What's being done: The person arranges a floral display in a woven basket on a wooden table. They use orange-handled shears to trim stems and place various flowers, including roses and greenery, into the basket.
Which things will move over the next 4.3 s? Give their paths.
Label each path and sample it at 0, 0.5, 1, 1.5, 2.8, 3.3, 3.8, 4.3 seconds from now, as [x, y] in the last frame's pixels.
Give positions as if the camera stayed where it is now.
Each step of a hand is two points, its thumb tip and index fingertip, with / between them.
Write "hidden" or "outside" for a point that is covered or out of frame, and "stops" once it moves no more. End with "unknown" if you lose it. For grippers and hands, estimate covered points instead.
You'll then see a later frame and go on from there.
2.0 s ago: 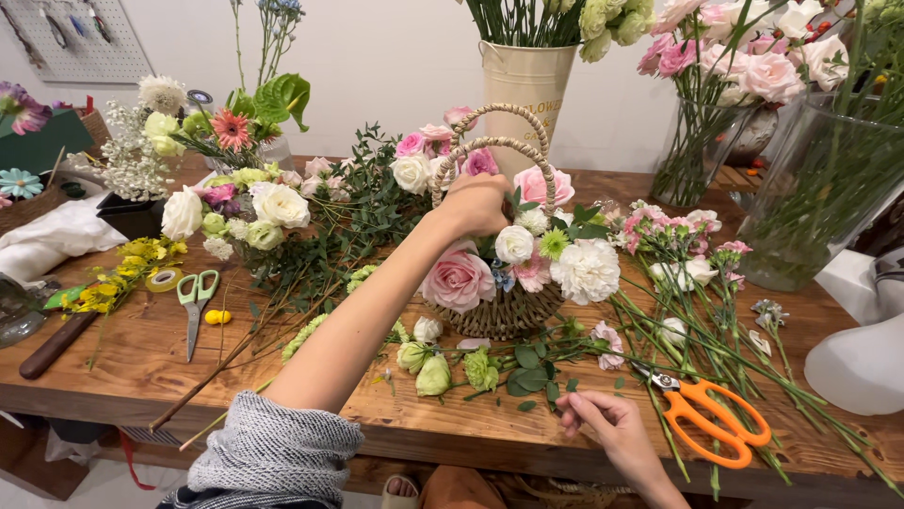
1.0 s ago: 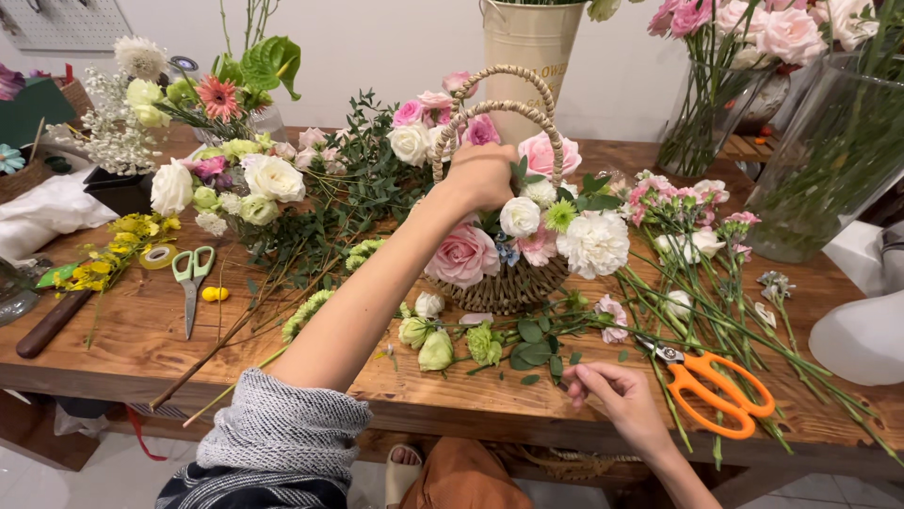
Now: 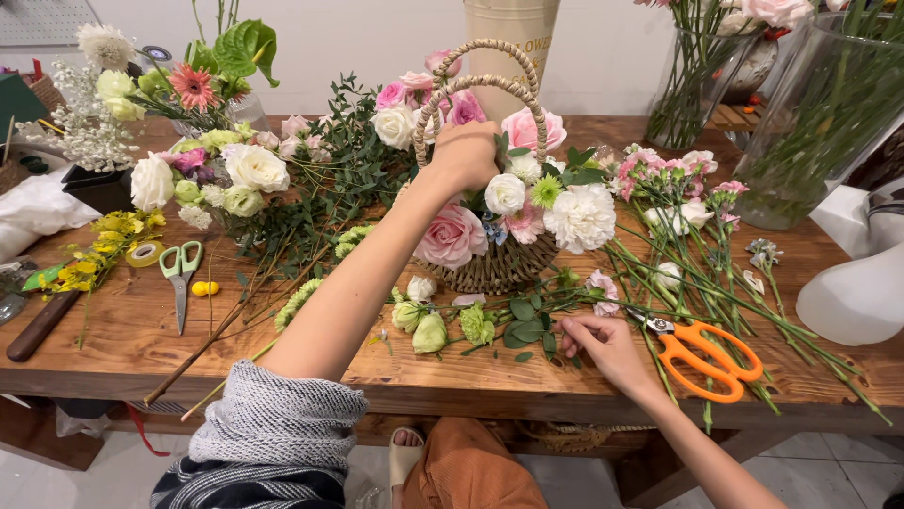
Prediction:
left hand: [496, 173]/[493, 159] [497, 172]/[495, 159] [498, 176]/[496, 157] [477, 170]/[499, 149] [327, 270]/[339, 256] [404, 298]/[406, 286] [398, 299]/[401, 292] [453, 316]/[454, 313]
right hand: [566, 321]/[557, 329] [567, 330]/[557, 336] [567, 332]/[557, 338] [567, 332]/[556, 342] [586, 332]/[575, 314] [678, 361]/[679, 326] [674, 363]/[674, 316] [671, 363]/[686, 320]

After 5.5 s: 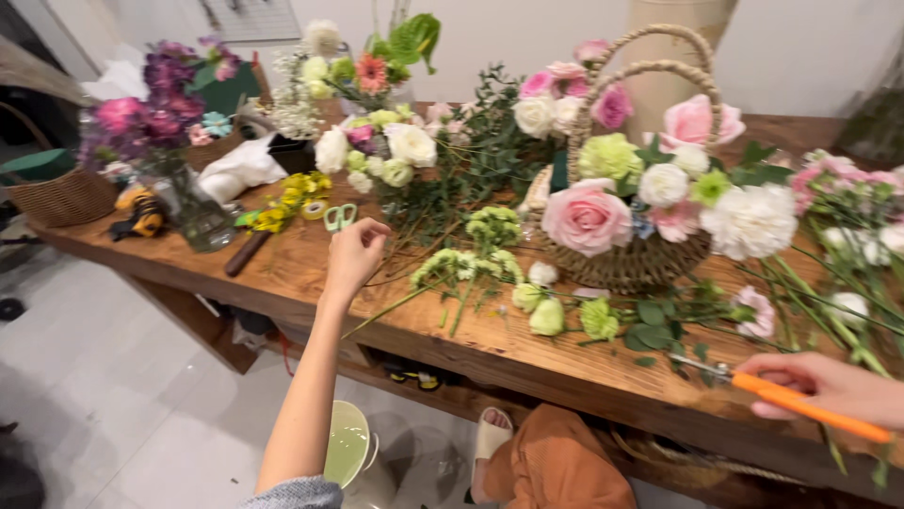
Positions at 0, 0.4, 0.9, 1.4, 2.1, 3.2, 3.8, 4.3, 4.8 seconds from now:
orange-handled shears: [784, 397] [568, 324] [548, 301] [558, 306] [520, 254] [468, 205] [471, 211] stops
left hand: [381, 235]/[393, 235] [386, 220]/[398, 214] [399, 210]/[389, 190] [429, 211]/[422, 208] [494, 154]/[498, 144] [438, 141]/[446, 130] [451, 144]/[451, 148] [453, 153]/[454, 156] [450, 149]/[450, 156]
right hand: [753, 413]/[728, 385] [549, 340]/[548, 325] [526, 319]/[530, 309] [533, 321]/[538, 311] [509, 240]/[504, 259] [469, 183]/[452, 202] [459, 213]/[479, 201] [462, 224]/[480, 194] [462, 228]/[482, 197]

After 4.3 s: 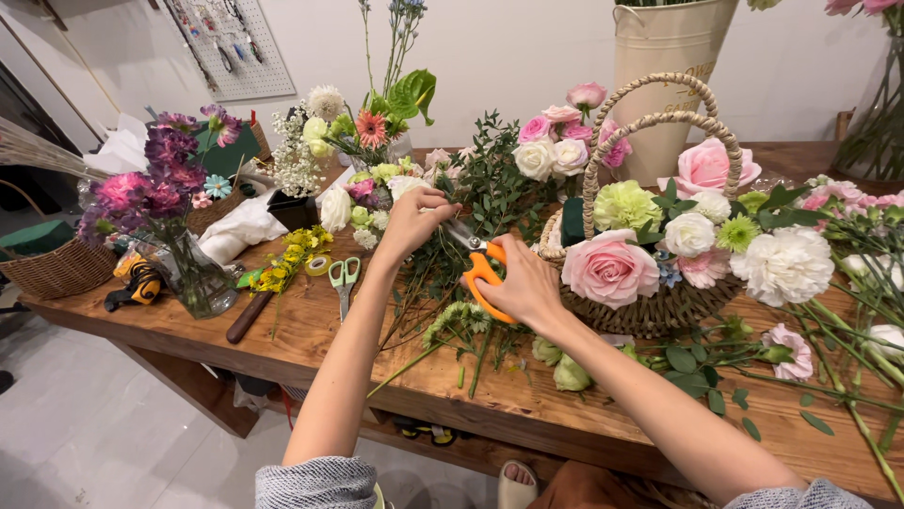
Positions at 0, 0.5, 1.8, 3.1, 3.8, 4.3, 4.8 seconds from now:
orange-handled shears: [484, 271] [482, 274] outside outside stops
small dark green leafy sprig: [449, 191] [446, 190] [713, 360] [749, 335] [737, 353] [700, 297] [716, 277]
left hand: [460, 208]/[461, 211] [457, 205]/[457, 211] [732, 387]/[733, 374] [765, 352]/[761, 356] [754, 357]/[755, 358] [702, 285]/[717, 284] [709, 262]/[711, 262]
right hand: [474, 280]/[489, 247] [474, 283]/[491, 249] outside [766, 365]/[766, 391] [773, 384]/[753, 368] [843, 280]/[828, 282] [747, 242]/[745, 231]

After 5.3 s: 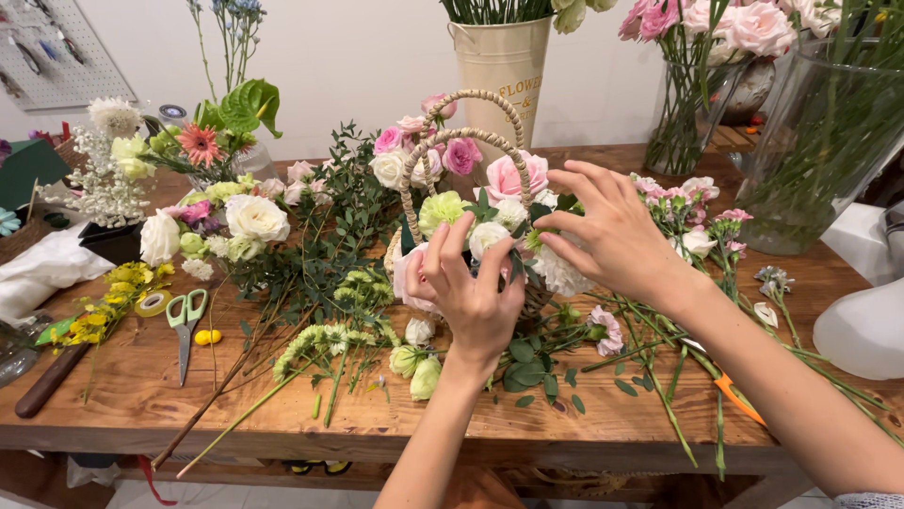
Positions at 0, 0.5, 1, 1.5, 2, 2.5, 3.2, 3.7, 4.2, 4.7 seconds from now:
small dark green leafy sprig: [514, 262] [522, 250] [488, 200] [480, 203] [480, 205] [485, 204] [490, 207] stops
left hand: [510, 244]/[508, 248] [510, 243]/[516, 245] [509, 235]/[517, 237] [507, 238]/[518, 245] [508, 243]/[517, 246] [520, 240]/[519, 236] [510, 240]/[514, 240] [509, 241]/[514, 242] [508, 243]/[512, 244] [510, 249]/[514, 231]
right hand: [543, 235]/[549, 228] [547, 228]/[548, 224] [547, 191]/[533, 192] [541, 214]/[519, 217] [533, 222]/[517, 229] [529, 232]/[523, 229] [531, 228]/[525, 224] [526, 232]/[525, 229] stops

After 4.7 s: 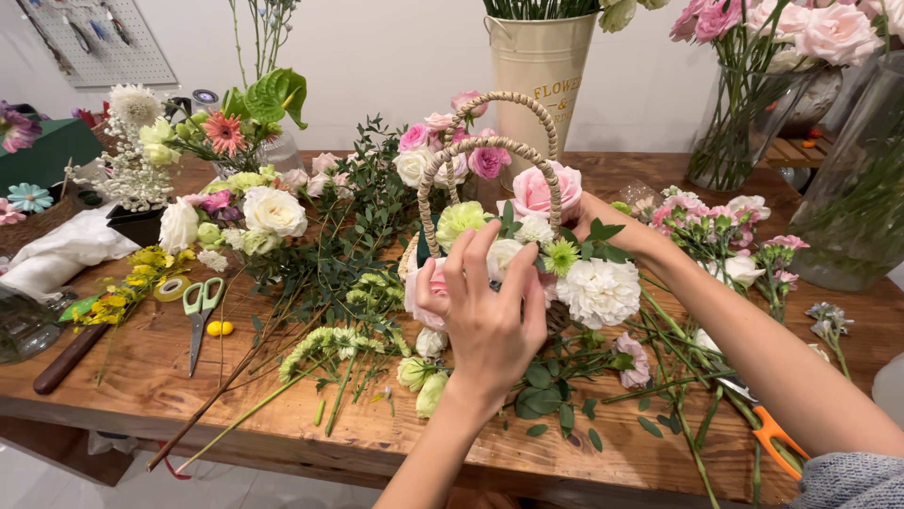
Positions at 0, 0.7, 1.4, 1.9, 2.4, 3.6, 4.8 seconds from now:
left hand: [525, 273]/[530, 253] [495, 295]/[497, 280] [546, 235]/[539, 231] [529, 240]/[526, 241] [526, 244]/[520, 245] [357, 383]/[361, 375] [374, 341]/[374, 342]
right hand: [544, 247]/[540, 241] [563, 231]/[557, 227] [566, 258]/[562, 247] [572, 269]/[567, 262] [563, 264]/[557, 256] [627, 394]/[619, 373] [596, 390]/[590, 379]

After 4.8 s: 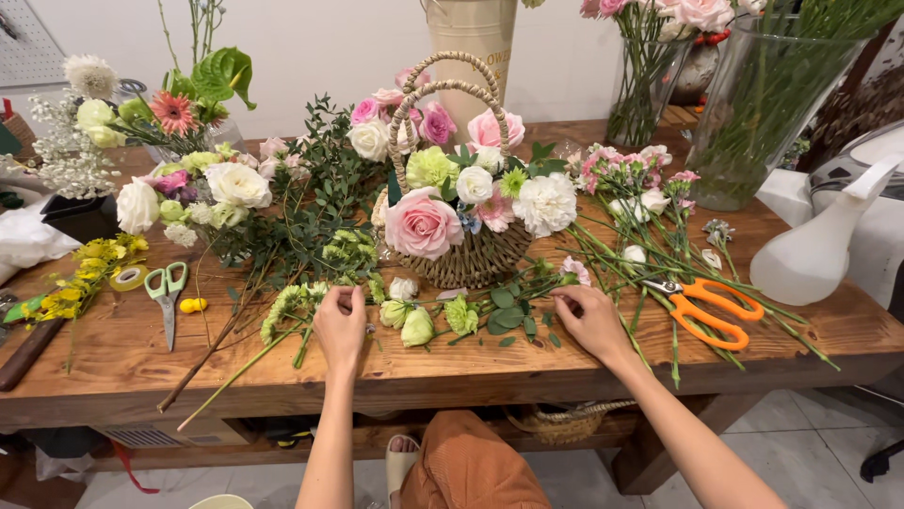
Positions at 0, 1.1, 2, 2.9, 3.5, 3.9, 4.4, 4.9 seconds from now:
left hand: [360, 289]/[358, 293] [361, 291]/[361, 298] [349, 292]/[340, 289] [385, 261]/[380, 242] [302, 268]/[313, 268] [302, 257]/[308, 265] [343, 183]/[365, 184] [514, 170]/[524, 159]
right hand: [556, 301]/[550, 294] [554, 302]/[547, 295] [533, 301]/[535, 272] [506, 294]/[520, 251] [518, 305]/[524, 271] [518, 303]/[523, 271] [520, 300]/[523, 290] [527, 302]/[530, 293]

